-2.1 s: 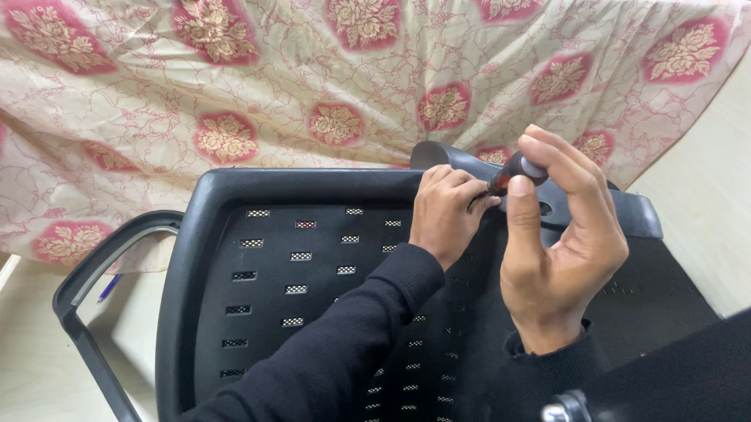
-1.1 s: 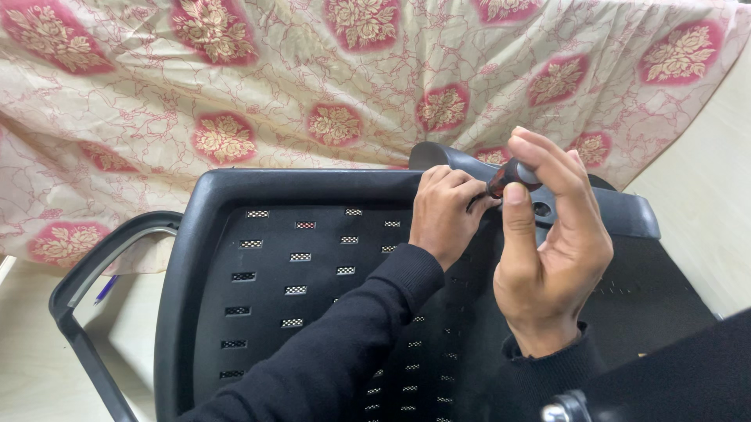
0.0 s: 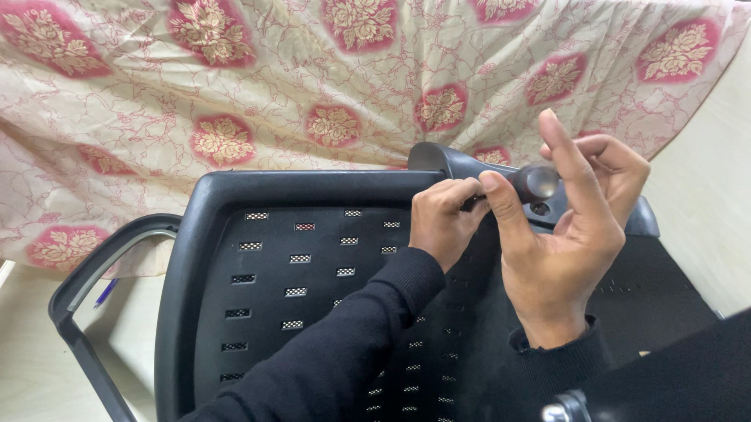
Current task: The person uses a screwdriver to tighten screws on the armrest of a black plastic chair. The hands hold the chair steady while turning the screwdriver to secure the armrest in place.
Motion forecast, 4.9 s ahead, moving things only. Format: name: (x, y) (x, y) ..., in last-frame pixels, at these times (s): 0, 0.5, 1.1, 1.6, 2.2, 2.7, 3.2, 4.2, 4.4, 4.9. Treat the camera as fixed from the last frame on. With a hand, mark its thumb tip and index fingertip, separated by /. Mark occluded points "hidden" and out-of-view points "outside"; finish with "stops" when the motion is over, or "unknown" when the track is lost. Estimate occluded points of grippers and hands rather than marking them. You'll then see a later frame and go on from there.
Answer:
red and black screwdriver: (516, 185) (516, 175) (528, 187) (499, 193) (508, 197) (531, 192) (537, 212) (533, 196) (543, 189) (601, 200)
left hand: (491, 198)/(481, 191) (493, 196)/(501, 178) (501, 196)/(483, 191) (481, 204)/(488, 192) (488, 202)/(496, 181) (497, 198)/(485, 190) (500, 205)/(491, 199) (498, 197)/(478, 197) (505, 200)/(488, 189) (486, 208)/(479, 194)
right hand: (483, 179)/(545, 129) (503, 177)/(549, 132) (489, 168)/(530, 137) (476, 201)/(562, 166) (486, 199)/(542, 170) (498, 179)/(541, 165) (499, 181)/(583, 141) (493, 180)/(556, 143) (507, 176)/(537, 149) (576, 171)/(617, 153)

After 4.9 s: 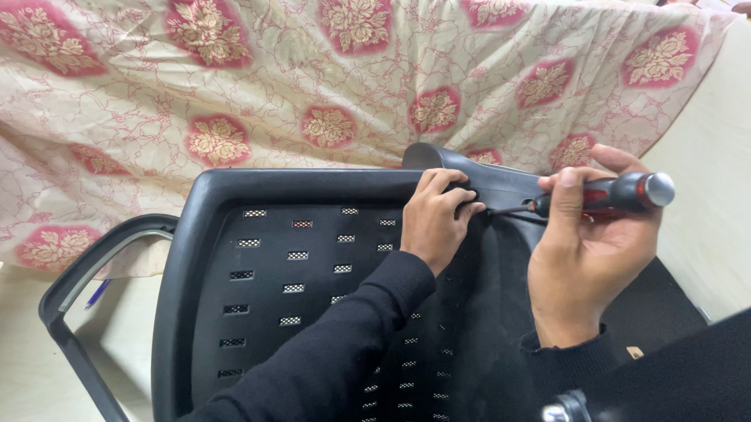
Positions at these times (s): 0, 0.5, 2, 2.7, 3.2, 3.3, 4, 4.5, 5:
red and black screwdriver: (589, 197) (601, 206) (544, 173) (549, 172) (535, 179) (538, 183) (548, 186) stops
left hand: (479, 206)/(472, 193) (486, 204)/(472, 193) (486, 189)/(487, 180) (485, 190)/(486, 181) (485, 189)/(482, 184) (484, 188)/(480, 184) (483, 191)/(460, 177) (484, 191)/(474, 170) (482, 189)/(474, 180)
right hand: (565, 169)/(604, 152) (581, 181)/(618, 168) (512, 173)/(595, 142) (519, 175)/(586, 141) (511, 184)/(554, 156) (511, 180)/(550, 161) (545, 186)/(583, 156) (554, 183)/(604, 185) (548, 183)/(599, 182)

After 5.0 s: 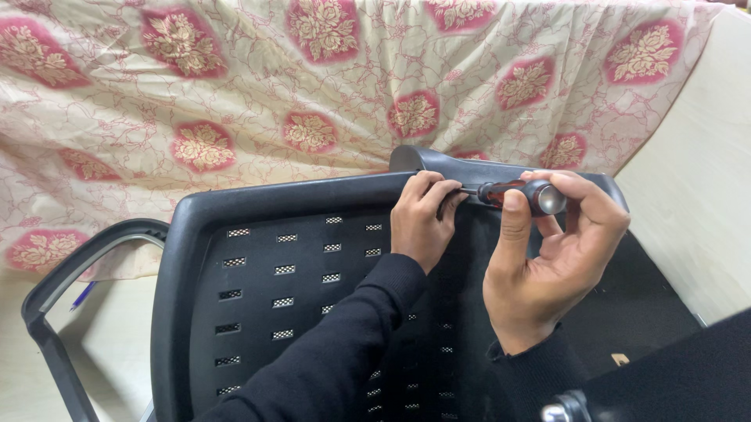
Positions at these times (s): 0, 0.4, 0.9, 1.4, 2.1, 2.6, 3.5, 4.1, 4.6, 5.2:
left hand: (463, 194)/(455, 185) (463, 195)/(454, 186) (463, 196)/(448, 187) (462, 198)/(456, 185) (462, 198)/(454, 187) (466, 198)/(459, 180) (472, 199)/(478, 173) (467, 196)/(473, 183) stops
right hand: (508, 193)/(558, 191) (500, 194)/(547, 186) (497, 202)/(546, 198) (481, 208)/(530, 197) (485, 207)/(526, 198) (503, 200)/(545, 171) (506, 193)/(534, 169) (482, 183)/(528, 153) (492, 181)/(529, 177) (501, 178)/(536, 175)

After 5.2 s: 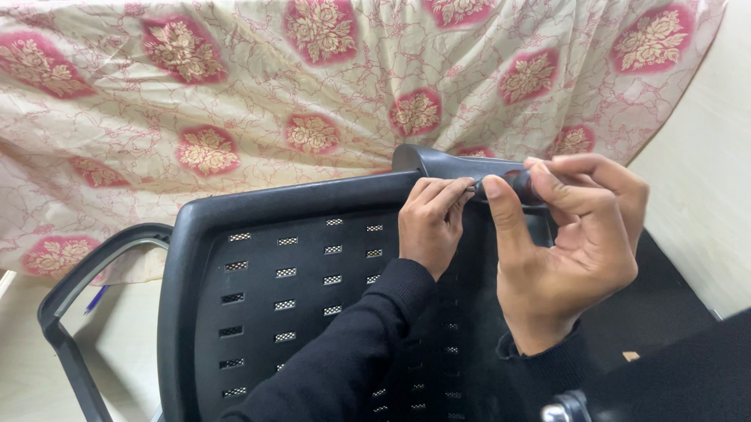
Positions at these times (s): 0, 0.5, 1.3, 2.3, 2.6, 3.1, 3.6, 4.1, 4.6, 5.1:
red and black screwdriver: (507, 186) (495, 179) (496, 179) (499, 176) (496, 176) (486, 178) (494, 176) (489, 176) (494, 173) (488, 175)
right hand: (496, 173)/(532, 169) (504, 175)/(531, 163) (479, 169)/(517, 172) (520, 168)/(544, 153) (499, 170)/(526, 159) (482, 179)/(501, 166) (497, 163)/(531, 157) (489, 172)/(516, 153) (522, 157)/(532, 143) (506, 171)/(514, 154)

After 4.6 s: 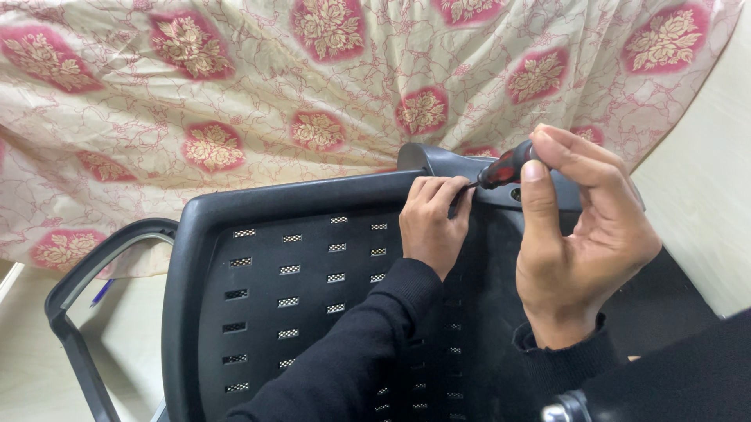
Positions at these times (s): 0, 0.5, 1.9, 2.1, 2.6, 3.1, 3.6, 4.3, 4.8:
right hand: (531, 154)/(542, 140) (514, 168)/(523, 152) (507, 159)/(549, 161) (525, 153)/(555, 149) (504, 158)/(533, 141) (517, 156)/(555, 150) (504, 163)/(541, 157) (489, 164)/(517, 150) (507, 157)/(542, 148)

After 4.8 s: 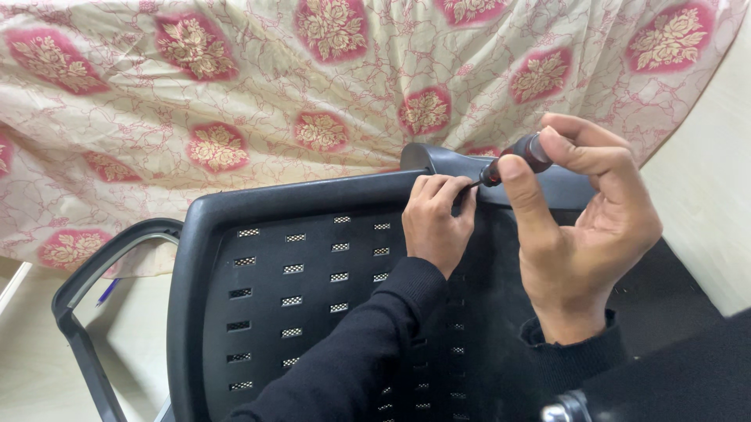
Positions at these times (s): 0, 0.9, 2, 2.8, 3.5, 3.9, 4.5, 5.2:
right hand: (511, 154)/(546, 145) (514, 153)/(522, 133) (508, 153)/(548, 151) (516, 160)/(528, 141) (518, 164)/(530, 133) (509, 160)/(522, 137) (501, 160)/(519, 142) (495, 170)/(523, 150)

